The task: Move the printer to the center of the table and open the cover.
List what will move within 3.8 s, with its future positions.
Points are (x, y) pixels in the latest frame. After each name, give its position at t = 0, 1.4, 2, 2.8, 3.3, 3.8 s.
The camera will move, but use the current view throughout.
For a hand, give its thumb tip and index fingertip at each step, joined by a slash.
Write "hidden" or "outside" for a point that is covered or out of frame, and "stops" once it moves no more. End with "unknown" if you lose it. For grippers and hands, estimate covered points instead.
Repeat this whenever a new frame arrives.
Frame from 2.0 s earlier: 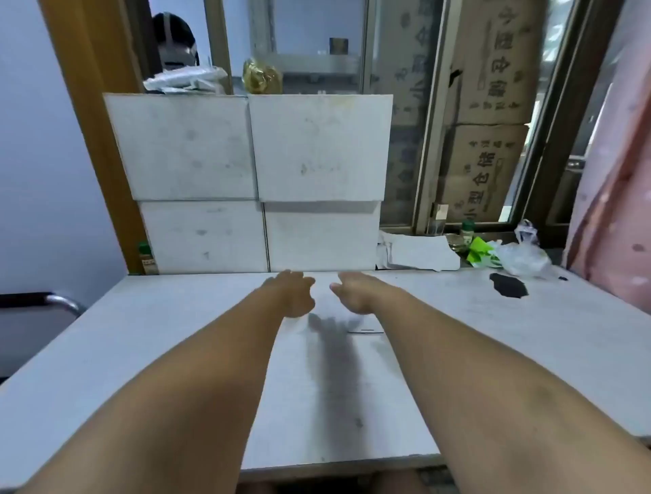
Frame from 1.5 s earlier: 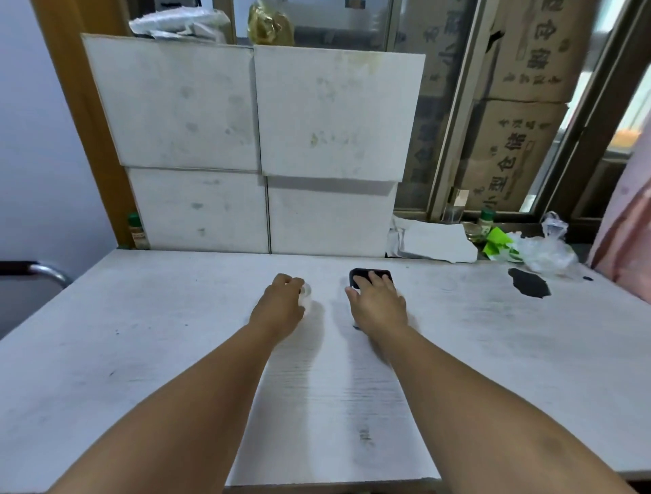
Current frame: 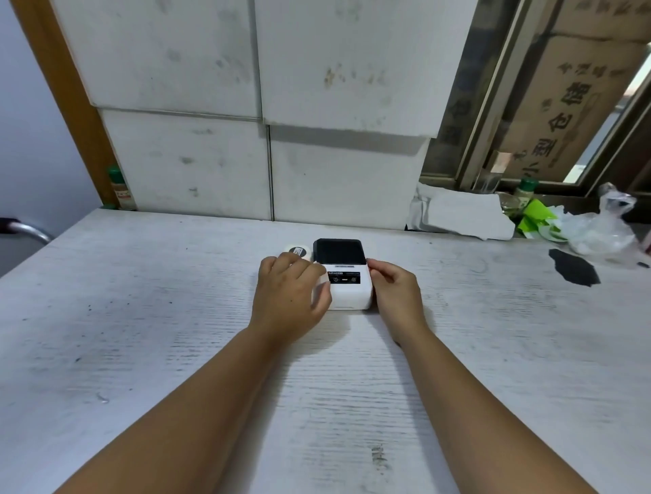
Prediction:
white label printer with black cover: (342, 275) (338, 280) (338, 279) (338, 281) (341, 287) (341, 298)
left hand: (322, 285)/(318, 281) (327, 281)/(318, 254) (329, 279)/(305, 245) (315, 276)/(319, 260) (319, 274)/(323, 261) (327, 277)/(322, 238)
right hand: (374, 272)/(359, 260) (372, 282)/(372, 245) (363, 280)/(373, 246) (365, 280)/(355, 270) (366, 273)/(359, 265) (358, 276)/(355, 247)

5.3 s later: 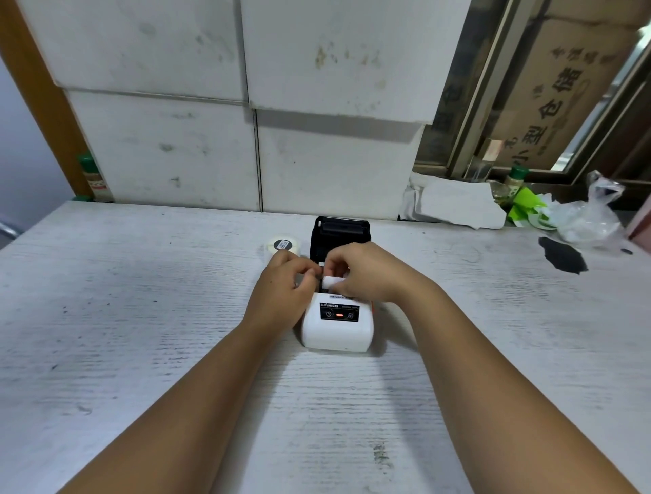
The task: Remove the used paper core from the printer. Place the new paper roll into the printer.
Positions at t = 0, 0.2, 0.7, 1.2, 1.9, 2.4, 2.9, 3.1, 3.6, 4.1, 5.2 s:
white label printer with black cover: (339, 299) (339, 300) (339, 298) (338, 298) (326, 293) (329, 293) (331, 292) (334, 298) stops
white label paper roll: (283, 247) (283, 247) (283, 247) (284, 255) (292, 258) (294, 261) (296, 253) (305, 248) (337, 251) (338, 251) (333, 254)
thin white used paper core: (333, 282) (333, 273) (390, 266) (395, 271) (405, 282) stops
left hand: (309, 269)/(322, 270) (311, 268)/(324, 269) (309, 269)/(324, 271) (301, 268)/(264, 225) (299, 265)/(275, 237) (311, 269)/(282, 223) (313, 262)/(284, 230) (321, 261)/(294, 228) (337, 262)/(333, 259) (308, 239)/(305, 251) (318, 253)/(325, 262)
right hand: (329, 286)/(327, 282) (326, 274)/(328, 271) (392, 268)/(393, 255) (353, 257)/(345, 249) (329, 268)/(324, 273) (333, 269)/(324, 271) (334, 268)/(326, 267) (331, 268)/(328, 245) (324, 269)/(342, 230) (331, 269)/(349, 241) (322, 271)/(338, 234)

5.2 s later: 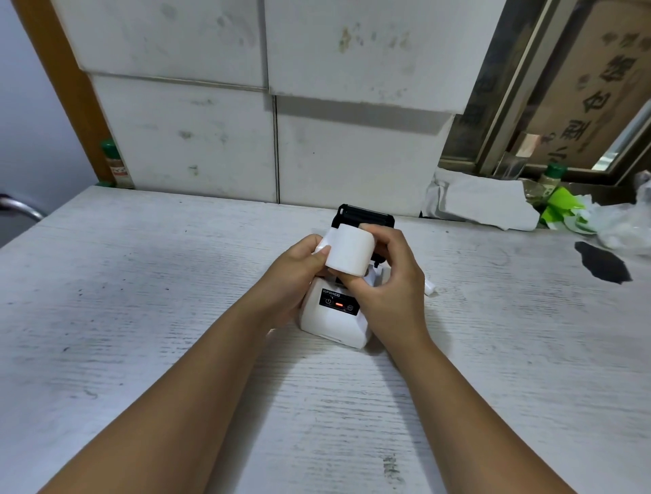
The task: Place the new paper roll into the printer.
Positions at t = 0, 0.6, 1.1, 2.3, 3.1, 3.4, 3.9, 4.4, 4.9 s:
white label printer with black cover: (341, 295) (341, 295) (341, 295) (359, 300) (349, 306) stops
white label paper roll: (349, 250) (343, 242) (342, 248) (371, 245) (351, 267) (348, 268) (348, 272) stops
left hand: (333, 247)/(340, 257) (322, 240)/(339, 240) (329, 238)/(325, 247) (341, 270)/(344, 270) (326, 271)/(337, 256) (325, 275)/(331, 258) (329, 277)/(336, 272) (325, 275)/(333, 275) (325, 272)/(339, 269)
right hand: (336, 267)/(355, 228) (332, 264)/(353, 224) (355, 248)/(359, 242) (359, 261)/(371, 233) (343, 287)/(348, 251) (339, 288)/(346, 257) (341, 291)/(356, 271) (340, 294)/(350, 271) (336, 291)/(350, 282)

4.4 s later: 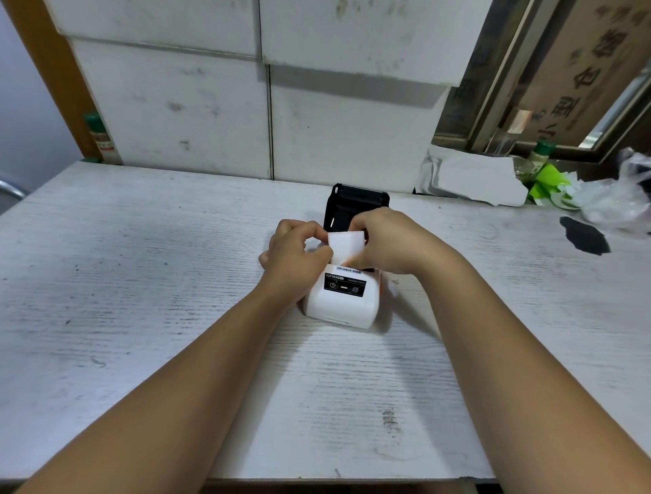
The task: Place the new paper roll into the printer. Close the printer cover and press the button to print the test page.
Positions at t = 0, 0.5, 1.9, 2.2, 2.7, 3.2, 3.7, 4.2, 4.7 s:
white label printer with black cover: (345, 275) (346, 274) (346, 277) (345, 278) (342, 261) (341, 261) (343, 260) (347, 266) (345, 267)
left hand: (324, 248)/(332, 247) (323, 245)/(338, 242) (344, 259)/(338, 254) (344, 253)/(338, 253) (338, 232)/(329, 242) (334, 229)/(328, 234) (335, 234)/(328, 238) (333, 240)/(333, 243) (328, 228)/(330, 230)
right hand: (339, 265)/(348, 243) (335, 262)/(348, 254) (357, 271)/(351, 250) (353, 289)/(344, 240) (350, 265)/(345, 234) (343, 240)/(357, 224) (369, 178)/(345, 182) (351, 234)/(343, 220) (345, 236)/(340, 222)

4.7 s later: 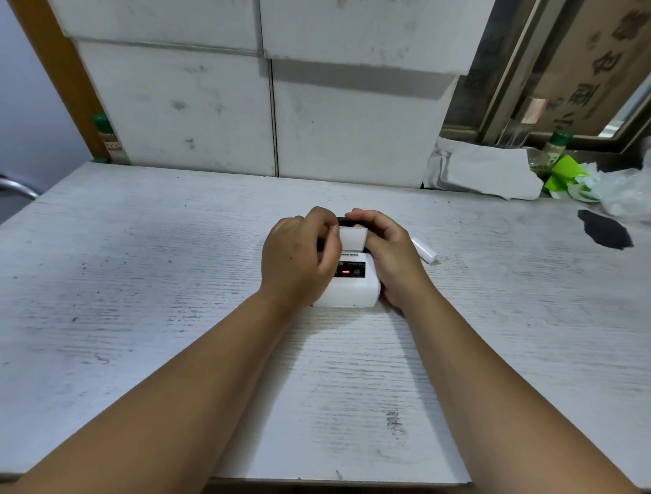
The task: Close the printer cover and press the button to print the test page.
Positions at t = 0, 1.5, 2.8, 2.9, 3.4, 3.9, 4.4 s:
white label printer with black cover: (348, 264) (344, 264) (337, 243) stops
left hand: (330, 224)/(332, 226) (342, 273)/(335, 208) (327, 246)/(323, 203) (328, 246)/(322, 201) (327, 246)/(333, 200) (334, 246)/(327, 202) (334, 245)/(326, 202)
right hand: (348, 232)/(343, 218) (355, 238)/(351, 217) (349, 253)/(348, 208) stops

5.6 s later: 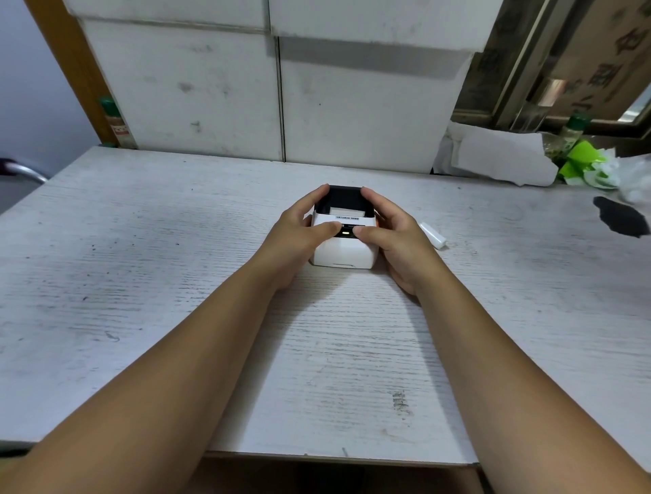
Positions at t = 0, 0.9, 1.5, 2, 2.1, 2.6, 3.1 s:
left hand: (338, 225)/(331, 185) (338, 222)/(331, 183) (337, 224)/(331, 186) (336, 224)/(331, 186) (338, 223)/(332, 186) (329, 215)/(326, 187) (319, 210)/(320, 188)
right hand: (353, 234)/(357, 192) (354, 233)/(357, 191) (354, 233)/(356, 190) (351, 229)/(354, 188) (350, 229)/(355, 188) (363, 222)/(364, 193) (368, 215)/(361, 194)

